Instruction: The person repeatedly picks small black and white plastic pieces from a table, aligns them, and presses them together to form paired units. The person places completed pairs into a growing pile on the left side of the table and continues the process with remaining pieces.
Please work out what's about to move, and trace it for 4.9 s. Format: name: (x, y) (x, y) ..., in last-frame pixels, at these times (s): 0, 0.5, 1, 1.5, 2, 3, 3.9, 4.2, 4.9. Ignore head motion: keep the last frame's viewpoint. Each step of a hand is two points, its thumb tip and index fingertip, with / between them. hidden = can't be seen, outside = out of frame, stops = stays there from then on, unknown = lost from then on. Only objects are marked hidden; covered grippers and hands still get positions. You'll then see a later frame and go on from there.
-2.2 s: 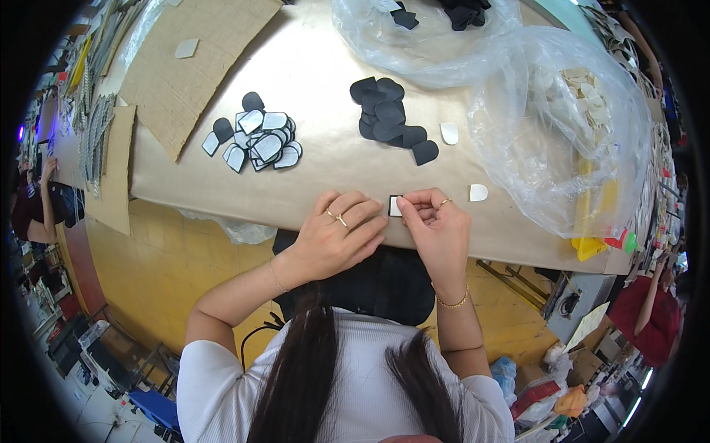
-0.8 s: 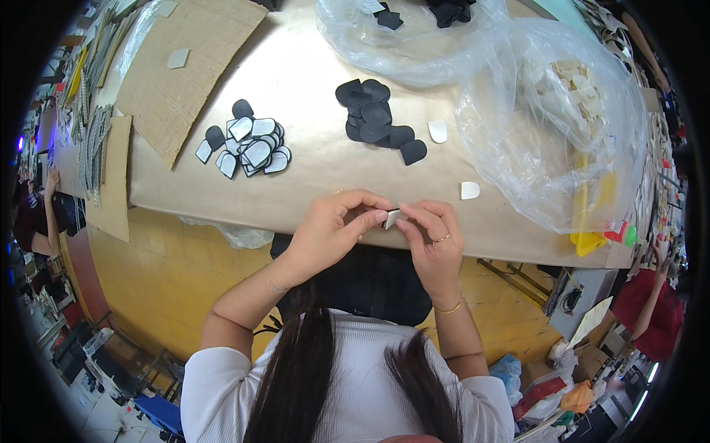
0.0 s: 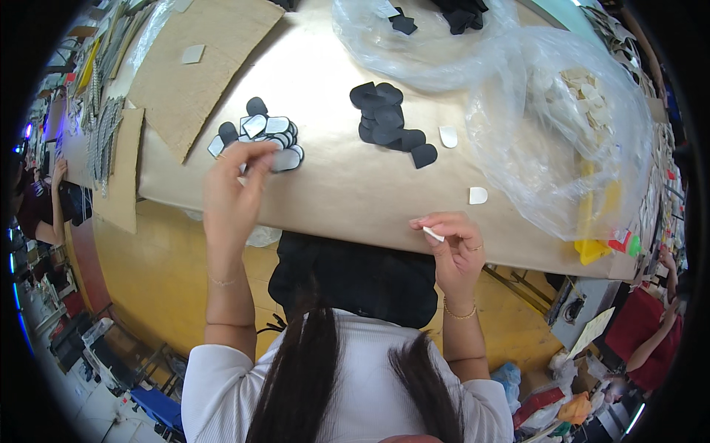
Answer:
small stack of white rounded pieces: (434, 234) (416, 203) (414, 193) (385, 173) (402, 185) (436, 210) (421, 215) (406, 213) (398, 212)
black rounded piece: hidden hidden hidden (379, 143) (368, 150) hidden (405, 210) (400, 210) (397, 210)
black rounded piece: hidden hidden hidden (383, 143) (372, 153) (380, 169) stops
left hand: (276, 159)/(278, 148) (390, 126)/(384, 108) (384, 122)/(380, 117) (368, 141)/(361, 136) (355, 151)/(363, 134) (387, 235)/(406, 229) (381, 246)/(392, 218) stops
right hand: (425, 235)/(429, 227) (417, 207)/(414, 197) (413, 196)/(413, 184) (390, 177)/(387, 166) (385, 182)/(383, 177) (433, 209)/(428, 195) (427, 209)/(431, 208) (411, 207)/(416, 208) (402, 209)/(413, 211)

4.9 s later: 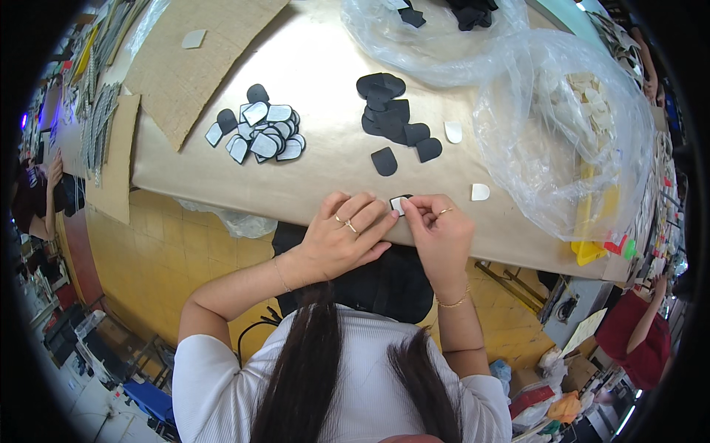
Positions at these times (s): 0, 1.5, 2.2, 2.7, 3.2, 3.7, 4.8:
small stack of white rounded pieces: (399, 206) (406, 238) (413, 231) (455, 216) (424, 205) (404, 204) (405, 201)
black rounded piece: (398, 204) (403, 234) (404, 235) (330, 188) (261, 145) stops
black rounded piece: (384, 162) (384, 162) (384, 162) (384, 162) (403, 200) stops
left hand: (379, 243)/(392, 215) (398, 222)/(404, 223) (395, 232)/(397, 220) (314, 149)/(315, 128) (396, 209)/(391, 188) (378, 235)/(391, 219) (370, 238)/(394, 215)
right hand: (403, 203)/(414, 205) (406, 242)/(410, 224) (409, 235)/(414, 227) (453, 220)/(463, 221) (429, 207)/(432, 194) (407, 200)/(412, 176) (419, 194)/(428, 176)

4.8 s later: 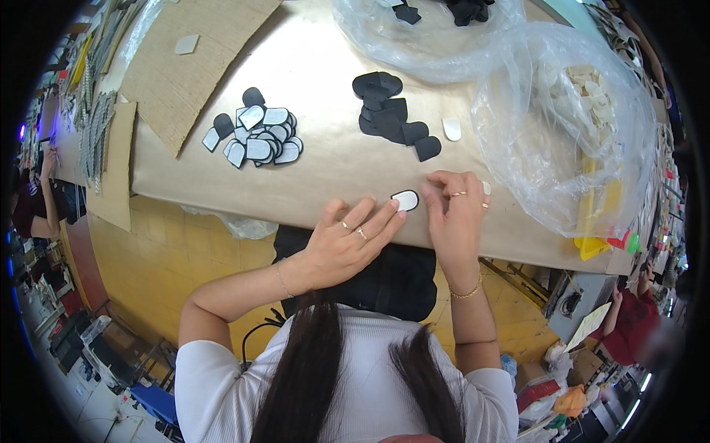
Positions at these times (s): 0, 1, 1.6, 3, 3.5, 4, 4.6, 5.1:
small stack of white rounded pieces: (405, 200) (405, 202) (428, 149) stops
left hand: (371, 238)/(394, 215) (396, 215)/(400, 189) (401, 207)/(407, 172) (413, 201)/(421, 158) (409, 192)/(418, 158) (390, 222)/(396, 192) (392, 218)/(394, 194) (397, 177)/(408, 150)
right hand: (420, 193)/(428, 174) (408, 208)/(422, 201) (437, 145)/(444, 152) (432, 147)/(438, 151) (440, 141)/(447, 140) (412, 203)/(416, 192) (411, 201)/(418, 195) (437, 170)/(439, 151)

